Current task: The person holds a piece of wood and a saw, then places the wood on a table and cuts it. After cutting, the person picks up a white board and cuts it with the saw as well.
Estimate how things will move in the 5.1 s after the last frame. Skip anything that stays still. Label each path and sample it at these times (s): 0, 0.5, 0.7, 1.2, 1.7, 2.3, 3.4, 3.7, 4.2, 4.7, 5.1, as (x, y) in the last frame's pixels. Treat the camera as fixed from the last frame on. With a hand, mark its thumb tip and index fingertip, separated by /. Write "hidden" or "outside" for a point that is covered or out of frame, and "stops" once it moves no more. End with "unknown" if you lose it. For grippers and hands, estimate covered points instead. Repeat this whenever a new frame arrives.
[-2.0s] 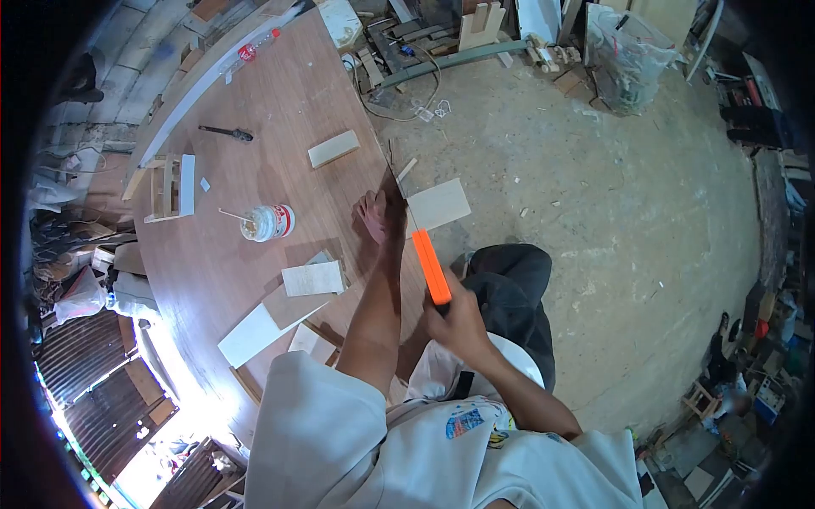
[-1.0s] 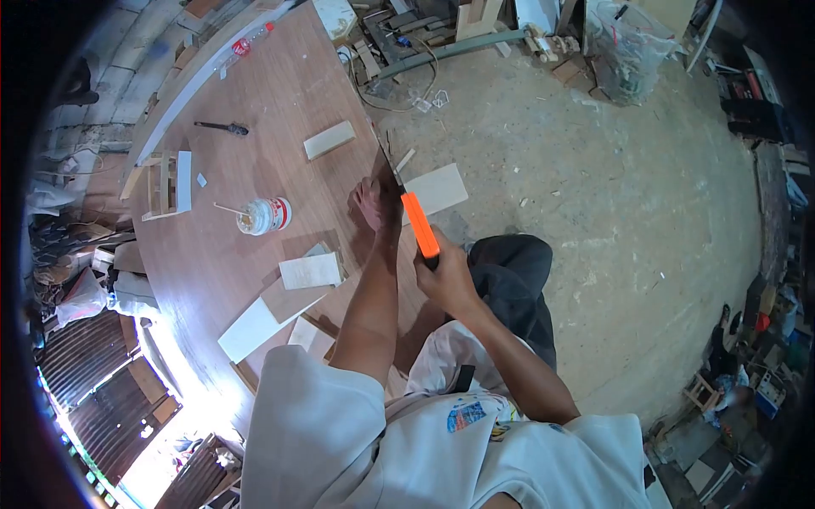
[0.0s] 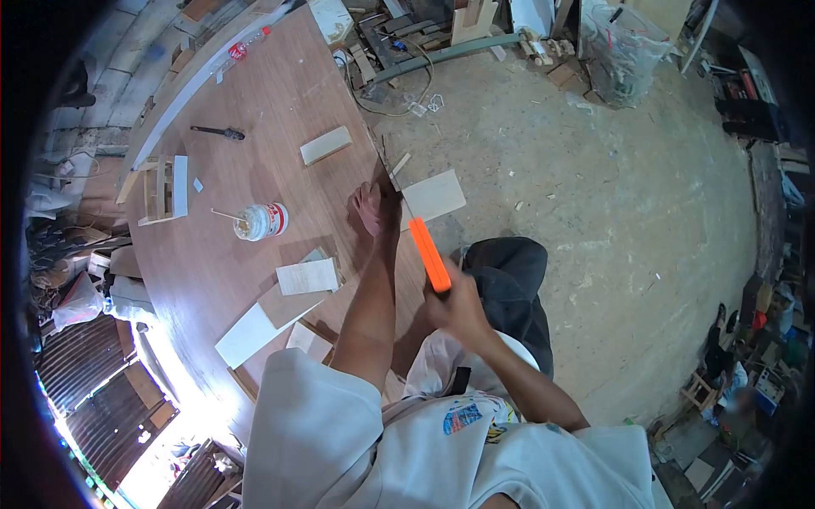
hand saw with orange and black handle: (415, 220) (404, 186) (404, 182) (430, 250) (425, 238) (409, 195) (420, 219) (411, 197) (413, 192) (408, 185) (417, 179)
notched wooden board with one white face: (424, 200) (430, 206) (431, 202) (427, 203) (427, 203) (432, 200) (428, 199) (432, 202) (433, 202) (432, 198) (442, 206)
right hand: (430, 282)/(427, 266) (409, 238)/(415, 226) (410, 238)/(418, 224) (443, 320)/(442, 304) (438, 303)/(438, 281) (427, 264)/(427, 253) (437, 289)/(438, 276) (427, 262)/(427, 249) (428, 255)/(428, 245) (428, 247)/(427, 236) (425, 228)/(426, 213)

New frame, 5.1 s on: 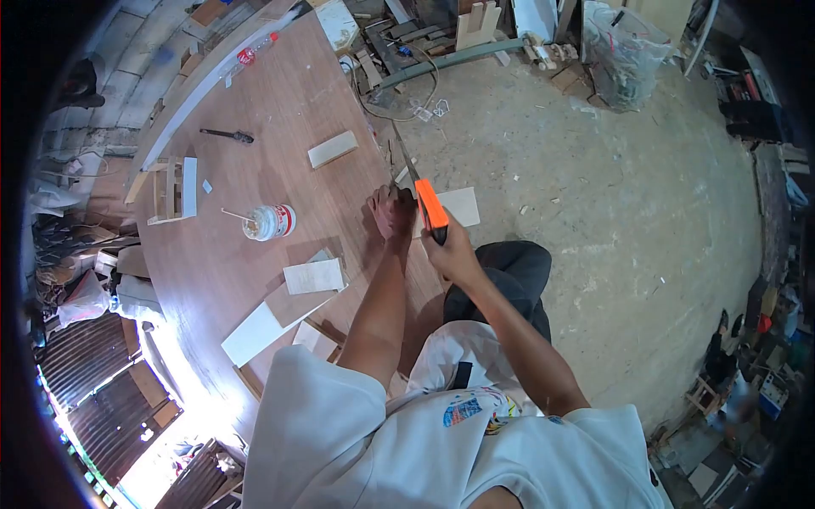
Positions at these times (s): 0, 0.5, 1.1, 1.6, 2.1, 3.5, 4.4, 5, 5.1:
hand saw with orange and black handle: (420, 182) (419, 177) (417, 182) (395, 173) (389, 155) (393, 163) (409, 186) (440, 214) (478, 200)
notched wooden board with one white face: (446, 209) (436, 215) (437, 219) (427, 204) (436, 194) (436, 202) (438, 204) (414, 210) (412, 213)
left hand: (401, 192)/(399, 192) (401, 192)/(398, 196) (400, 193)/(397, 193) (385, 185)/(385, 188) (385, 190)/(382, 195) (384, 190)/(380, 193) (384, 192)/(378, 192) (374, 200)/(371, 203) (370, 200)/(366, 205)
right hand: (428, 229)/(429, 215) (403, 132)/(407, 140) (394, 151)/(398, 154) (370, 144)/(378, 149) (390, 181)/(396, 186) (402, 211)/(405, 201) (416, 244)/(419, 242) (467, 290)/(460, 285) (499, 278)/(495, 275)

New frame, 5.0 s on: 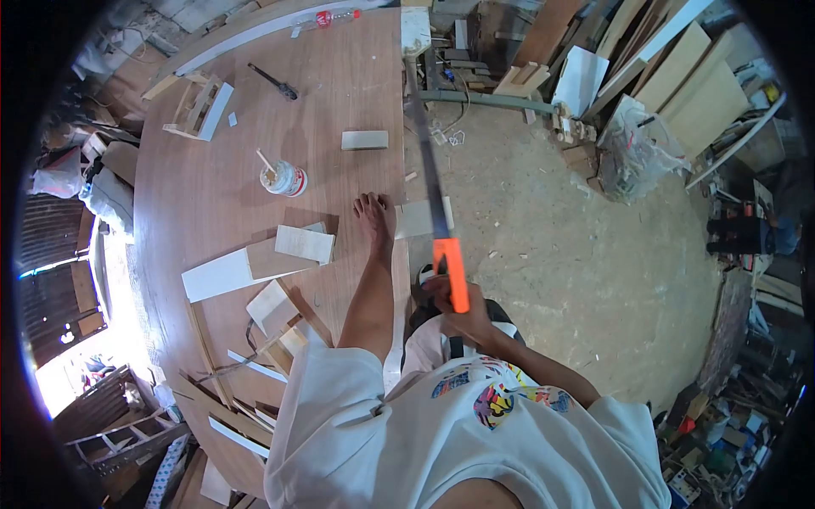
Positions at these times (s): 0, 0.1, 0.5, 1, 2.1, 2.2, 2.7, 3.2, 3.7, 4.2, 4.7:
hand saw with orange and black handle: (442, 232) (475, 232) (540, 260) (544, 267) (548, 157) (555, 159) (557, 177) (539, 164) (502, 167) (457, 199) (464, 206)
notched wooden board with one white face: (411, 220) (409, 222) (409, 224) (415, 204) (471, 204) (477, 209) (484, 219) (468, 209) (434, 210) (405, 219) (407, 223)
left hand: (382, 198)/(377, 199) (379, 197)/(374, 199) (408, 246)/(387, 209) (384, 219)/(439, 210) (493, 232)/(487, 191) (495, 232)/(487, 193) (443, 220)/(440, 211) (425, 211)/(424, 204) (401, 211)/(390, 209) (384, 213)/(370, 199) (398, 202)/(392, 203)
right hand: (441, 299)/(438, 293) (469, 298)/(468, 294) (524, 297)/(524, 296) (530, 278)/(530, 278) (543, 205)/(557, 211) (545, 208)/(561, 212) (540, 213)/(543, 209) (526, 203)/(527, 199) (483, 203)/(497, 202) (439, 219)/(452, 221) (453, 218)/(460, 221)

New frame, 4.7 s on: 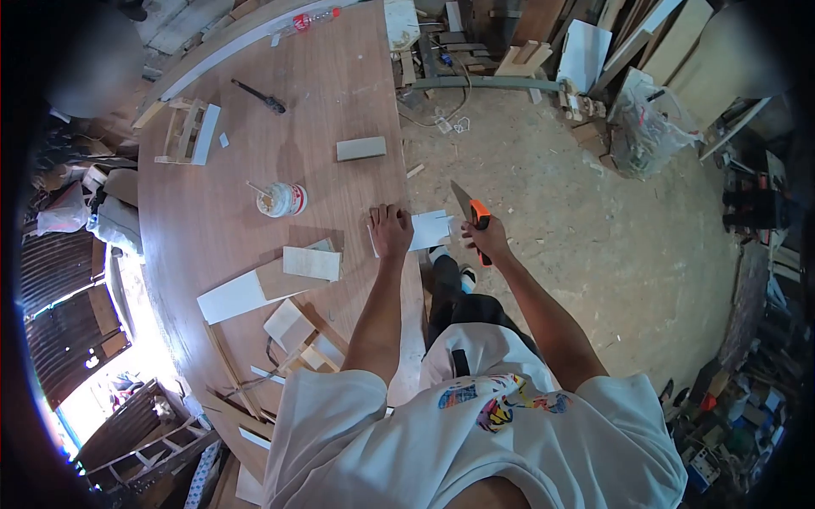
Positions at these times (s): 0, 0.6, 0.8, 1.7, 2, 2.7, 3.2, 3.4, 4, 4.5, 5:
hand saw with orange and black handle: (472, 209) (446, 237) (441, 238) (431, 220) (431, 221) (418, 210) (426, 209) (424, 197) (429, 205) (423, 208) (429, 213)
right hand: (461, 223)/(469, 225) (447, 297)/(450, 284) (442, 295)/(444, 284) (428, 275)/(433, 269) (428, 274)/(433, 270) (393, 171)/(397, 171) (414, 202)/(417, 205) (416, 229)/(420, 227) (423, 244)/(426, 238) (417, 201)/(417, 203) (426, 212)/(427, 213)

